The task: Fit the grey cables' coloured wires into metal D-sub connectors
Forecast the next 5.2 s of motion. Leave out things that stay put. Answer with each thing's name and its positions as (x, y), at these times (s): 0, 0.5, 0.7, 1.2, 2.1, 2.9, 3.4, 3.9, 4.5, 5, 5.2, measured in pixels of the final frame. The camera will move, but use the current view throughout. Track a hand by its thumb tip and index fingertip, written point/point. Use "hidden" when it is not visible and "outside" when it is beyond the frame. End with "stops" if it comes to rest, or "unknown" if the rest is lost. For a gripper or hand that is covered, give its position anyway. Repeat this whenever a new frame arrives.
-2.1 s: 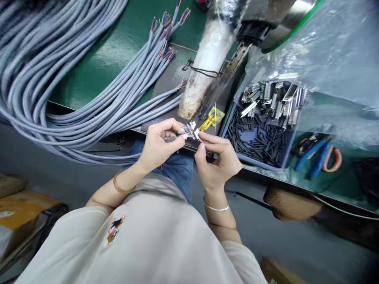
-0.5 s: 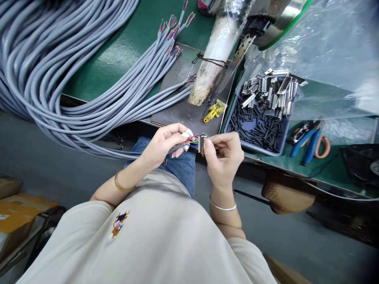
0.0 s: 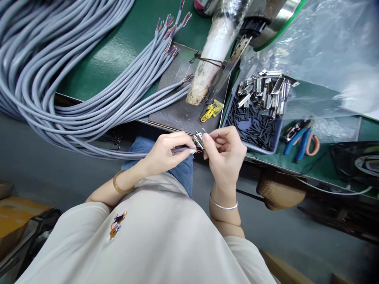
grey cable with metal D-sub connector: (197, 142) (196, 131) (193, 135) (195, 131) (199, 117) (197, 117) (195, 120) (197, 116) (197, 119) (201, 150) (213, 156)
thin silver solder wire: (221, 122) (224, 117) (221, 125) (217, 113) (218, 109) (218, 107) (217, 107) (215, 106) (217, 107) (264, 109) (247, 100)
left hand: (196, 152)/(195, 154) (184, 141)/(186, 136) (181, 142)/(181, 141) (198, 141)/(187, 137) (197, 121)/(192, 123) (192, 125)/(196, 131) (194, 129)/(193, 131) (193, 122)/(195, 128) (192, 128)/(195, 132) (191, 157)/(201, 155) (204, 163)/(208, 165)
right hand: (203, 135)/(207, 140) (206, 142)/(207, 144) (195, 145)/(199, 149) (200, 138)/(202, 138) (202, 126)/(205, 128) (201, 128)/(201, 130) (201, 128)/(202, 129) (201, 125)/(202, 127) (199, 130)/(200, 132) (284, 130)/(270, 134) (239, 119)/(246, 120)

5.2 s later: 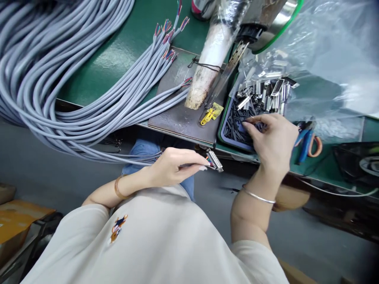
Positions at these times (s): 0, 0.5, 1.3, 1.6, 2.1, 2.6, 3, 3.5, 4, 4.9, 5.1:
grey cable with metal D-sub connector: (213, 161) (195, 136) (201, 135) (196, 131) (194, 122) (200, 117) (200, 117) (202, 115) (200, 120) (194, 127) (197, 123)
thin silver solder wire: (246, 103) (236, 110) (222, 121) (220, 116) (215, 116) (216, 108) (216, 109) (216, 111) (216, 112) (236, 120) (221, 113)
left hand: (204, 168)/(209, 169) (197, 143)/(191, 141) (194, 151)/(197, 144) (196, 143)/(190, 142) (190, 131)/(185, 133) (199, 125)/(190, 128) (199, 125)/(189, 127) (200, 123)/(190, 124) (199, 130)/(190, 131) (194, 133)/(189, 136) (195, 128)/(190, 131)
right hand: (239, 121)/(246, 122) (232, 138)/(235, 141) (208, 144)/(211, 139) (215, 140)/(217, 137) (200, 135)/(204, 139) (204, 130)/(207, 134) (204, 127)/(203, 131) (201, 125)/(201, 126) (203, 132)/(203, 134) (263, 147)/(270, 142) (212, 134)/(214, 132)

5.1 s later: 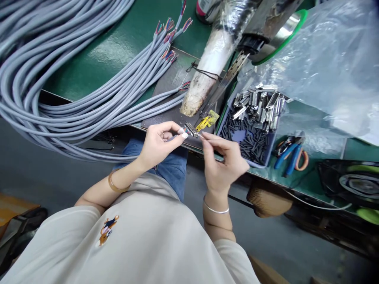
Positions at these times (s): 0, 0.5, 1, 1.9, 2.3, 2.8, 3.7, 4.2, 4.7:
grey cable with metal D-sub connector: (190, 131) (194, 125) (193, 127) (182, 173) (181, 163) (178, 155) (146, 169) hidden hidden
grey cable with bare coloured wires: hidden hidden hidden hidden hidden hidden (131, 95) (189, 166) (183, 149)
thin silver solder wire: (216, 122) (214, 119) (212, 116) (260, 152) (237, 144) (227, 135) (233, 145) (244, 145) (209, 125)
left hand: (188, 135)/(183, 137) (188, 130)/(186, 132) (187, 134)/(186, 137) (173, 178)/(179, 180) (175, 167)/(176, 168) (175, 157)/(169, 154) (140, 95)/(132, 98) (190, 169)/(193, 168) (189, 153)/(188, 150)
right hand: (205, 142)/(207, 140) (198, 136)/(199, 137) (196, 139)/(197, 141) (296, 256)/(252, 210) (236, 177)/(235, 165) (227, 169)/(221, 156) (228, 175)/(224, 163) (286, 171)/(261, 161) (192, 149)/(191, 151)

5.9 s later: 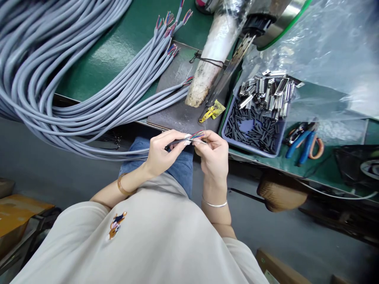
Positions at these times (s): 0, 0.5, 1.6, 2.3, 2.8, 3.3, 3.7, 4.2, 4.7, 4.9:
grey cable with bare coloured wires: (186, 140) (187, 139) (189, 140) (191, 145) (192, 146) (192, 144) (189, 145) (189, 141) (187, 140) (186, 140)
thin silver solder wire: (210, 118) (206, 121) (204, 124) (211, 120) stops
left hand: (189, 141)/(191, 139) (190, 141)/(192, 139) (196, 145)/(189, 141) (191, 148)/(195, 147) (192, 149)/(196, 147) (191, 149)/(196, 147) (193, 149)/(192, 147) (199, 144)/(192, 145) (198, 143)/(188, 145) (195, 141)/(185, 145)
right hand: (191, 140)/(194, 139) (195, 140)/(194, 140) (194, 140)/(194, 142) (198, 142)/(196, 143) (199, 144)/(198, 146) (199, 142)/(199, 143) (198, 143)/(197, 145) (197, 142)/(195, 145) (195, 143)/(193, 150) (202, 141)/(196, 149)

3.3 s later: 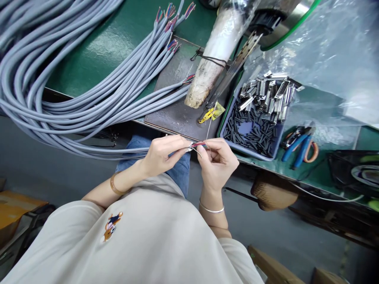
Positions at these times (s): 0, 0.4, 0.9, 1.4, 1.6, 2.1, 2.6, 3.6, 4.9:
grey cable with bare coloured wires: (189, 146) (187, 147) (187, 143) (185, 142) (184, 142) (184, 143) (180, 139) (179, 137) (182, 144)
thin silver solder wire: (210, 121) (210, 122) (208, 123) (207, 124) (210, 124) (211, 125) (212, 126) (205, 128) (205, 126)
left hand: (189, 151)/(194, 149) (191, 151)/(190, 149) (197, 147)/(190, 147) (197, 146)/(185, 148) (193, 143)/(183, 147) (193, 145)/(182, 148) (191, 141)/(180, 144) (188, 140)/(177, 142) (194, 150)/(185, 147)
right hand: (197, 144)/(197, 145) (196, 145)/(195, 147) (195, 144)/(193, 147) (193, 145)/(191, 152) (200, 144)/(194, 151) (196, 148)/(191, 141) (219, 146)/(227, 141) (197, 156)/(199, 156) (192, 154)/(195, 157)

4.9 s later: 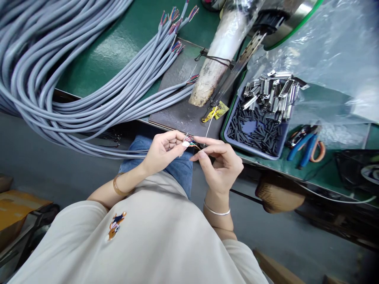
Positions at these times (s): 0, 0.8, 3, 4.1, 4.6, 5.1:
grey cable with bare coloured wires: (187, 142) (188, 145) (170, 153) (190, 154) (189, 147) (194, 145)
thin silver solder wire: (210, 124) (212, 123) (225, 143) (211, 124) (225, 131) hidden
left hand: (199, 147)/(189, 145) (198, 148)/(191, 149) (173, 153)/(168, 155) (199, 162)/(188, 159) (199, 151)/(185, 154) (195, 144)/(187, 148)
right hand: (197, 152)/(200, 154) (196, 145)/(199, 151) (208, 159)/(203, 156) (190, 151)/(192, 154) (212, 155)/(207, 148) (297, 106)/(299, 119)

